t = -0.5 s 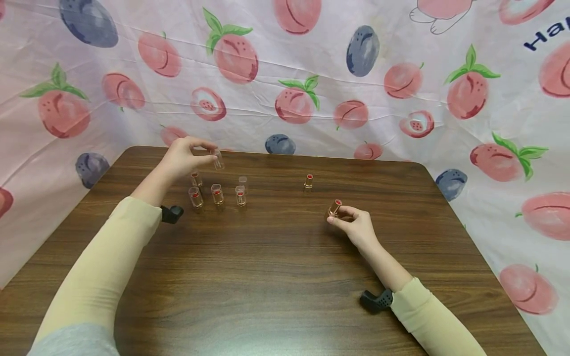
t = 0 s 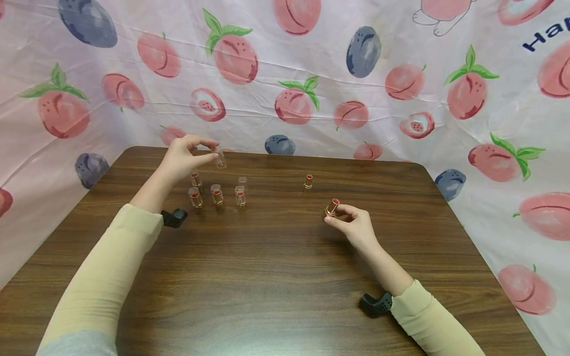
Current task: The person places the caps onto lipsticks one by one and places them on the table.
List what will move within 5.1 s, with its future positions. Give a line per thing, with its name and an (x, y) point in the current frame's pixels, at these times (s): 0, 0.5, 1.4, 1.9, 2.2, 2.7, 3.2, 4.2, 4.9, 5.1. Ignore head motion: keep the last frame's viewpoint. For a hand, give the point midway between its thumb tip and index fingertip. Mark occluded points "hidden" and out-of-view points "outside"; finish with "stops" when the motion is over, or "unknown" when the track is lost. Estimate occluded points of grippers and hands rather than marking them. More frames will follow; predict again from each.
gold lipstick tube with red tip: (332, 207) (328, 202) (311, 195) (299, 199) (295, 200) (294, 201) (295, 201) (297, 203) (288, 207) (281, 200)
clear plastic lipstick cap: (220, 158) (236, 162) (261, 166) (278, 170) (285, 175) (292, 183) (295, 191) (296, 199) (287, 201) (280, 195)
left hand: (210, 150) (226, 154) (252, 157) (268, 162) (276, 167) (282, 178) (287, 186) (287, 194) (278, 195) (270, 189)
right hand: (319, 214) (314, 210) (298, 203) (287, 206) (284, 207) (283, 208) (284, 207) (285, 208) (276, 213) (275, 212)

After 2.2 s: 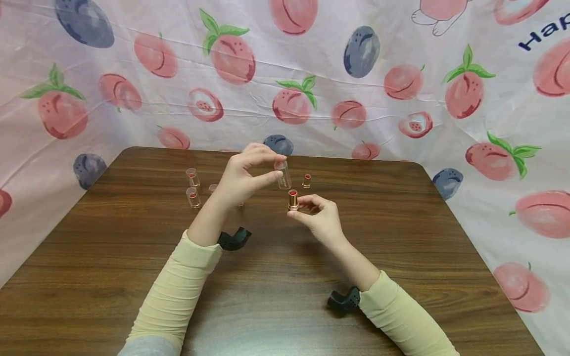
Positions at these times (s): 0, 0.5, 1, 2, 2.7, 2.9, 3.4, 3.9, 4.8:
gold lipstick tube with red tip: (293, 200) (291, 201) (293, 201) (295, 203) (286, 207) (278, 200) (253, 188) (237, 179) (217, 169)
clear plastic lipstick cap: (282, 175) (290, 183) (293, 191) (294, 199) (285, 201) (277, 195) (252, 184) (235, 175) (216, 166)
left hand: (273, 167) (280, 178) (285, 185) (285, 194) (276, 195) (267, 189) (240, 179) (224, 170) (206, 160)
right hand: (282, 207) (281, 208) (282, 207) (283, 208) (274, 213) (272, 212) (281, 207) (295, 195) (304, 189)

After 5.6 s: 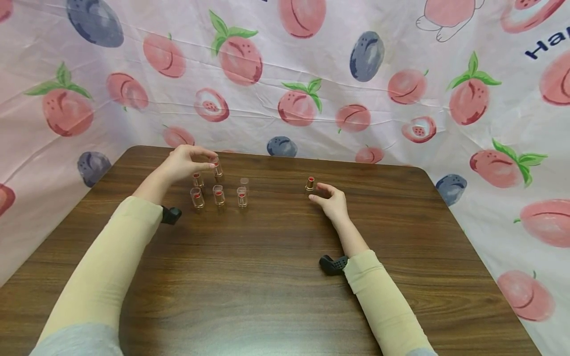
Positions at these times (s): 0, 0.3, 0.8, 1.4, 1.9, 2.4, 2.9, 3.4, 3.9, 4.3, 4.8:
gold lipstick tube with red tip: (218, 169) (222, 174) (221, 176) (221, 178) stops
clear plastic lipstick cap: (217, 166) (221, 171) (220, 173) (220, 175) (221, 175) (222, 177) (222, 177) (222, 177) hidden hidden hidden
gold lipstick tube with red tip: (310, 184) (310, 184) (310, 183) (309, 183) (309, 183) (311, 184) (313, 184) (315, 185) (317, 189) (318, 193) (318, 198)
left hand: (208, 161) (211, 164) (211, 167) (213, 170) (213, 169) (214, 169) (221, 165) (228, 164) (235, 173) (237, 180) (238, 181)
right hand: (303, 190) (301, 189) (300, 187) (299, 186) (298, 187) (299, 187) (300, 188) (302, 190) (303, 194) (305, 199) (304, 203)

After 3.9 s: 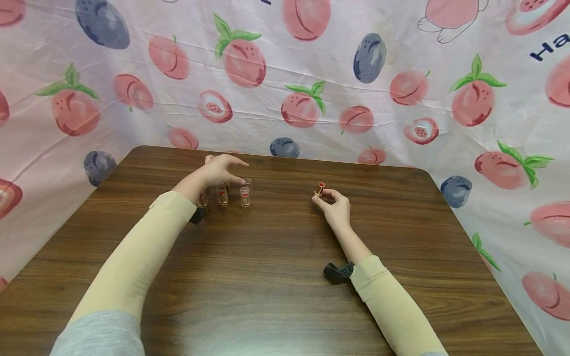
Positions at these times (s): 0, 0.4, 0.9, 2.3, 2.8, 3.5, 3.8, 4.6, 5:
clear plastic lipstick cap: (248, 183) (248, 183) (247, 183) (248, 182) (246, 178) (250, 172) (257, 170) (267, 165) (273, 165)
left hand: (238, 174) (240, 180) (241, 182) (241, 175) (238, 171) (241, 166) (247, 163) (258, 156) (265, 154)

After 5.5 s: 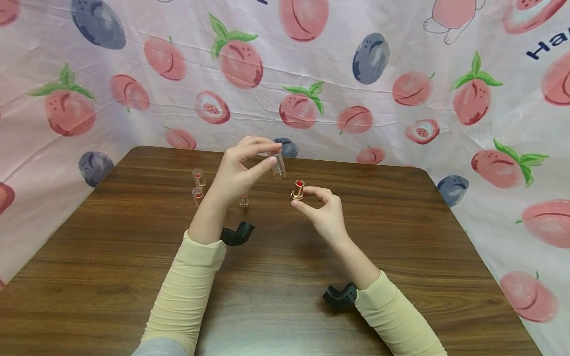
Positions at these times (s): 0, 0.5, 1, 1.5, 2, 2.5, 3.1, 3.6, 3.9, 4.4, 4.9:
clear plastic lipstick cap: (277, 165) (284, 166) (293, 172) (295, 177) (297, 181) (298, 185) (300, 186) (301, 187) (300, 188) (299, 190) (293, 186)
left hand: (268, 155) (276, 156) (286, 163) (289, 167) (292, 171) (294, 174) (295, 178) (296, 181) (295, 183) (292, 185) (286, 180)

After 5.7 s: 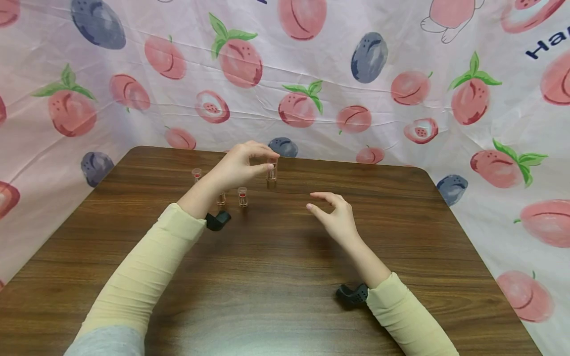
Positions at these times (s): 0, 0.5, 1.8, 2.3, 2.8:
gold lipstick tube with red tip: (273, 173) (259, 172) (245, 181) stops
clear plastic lipstick cap: (273, 169) (259, 169) (245, 178) stops
left hand: (267, 163) (253, 161) (239, 169) (236, 171) (235, 173)
right hand: (299, 200) (308, 207) (335, 199) (350, 191) (350, 186)

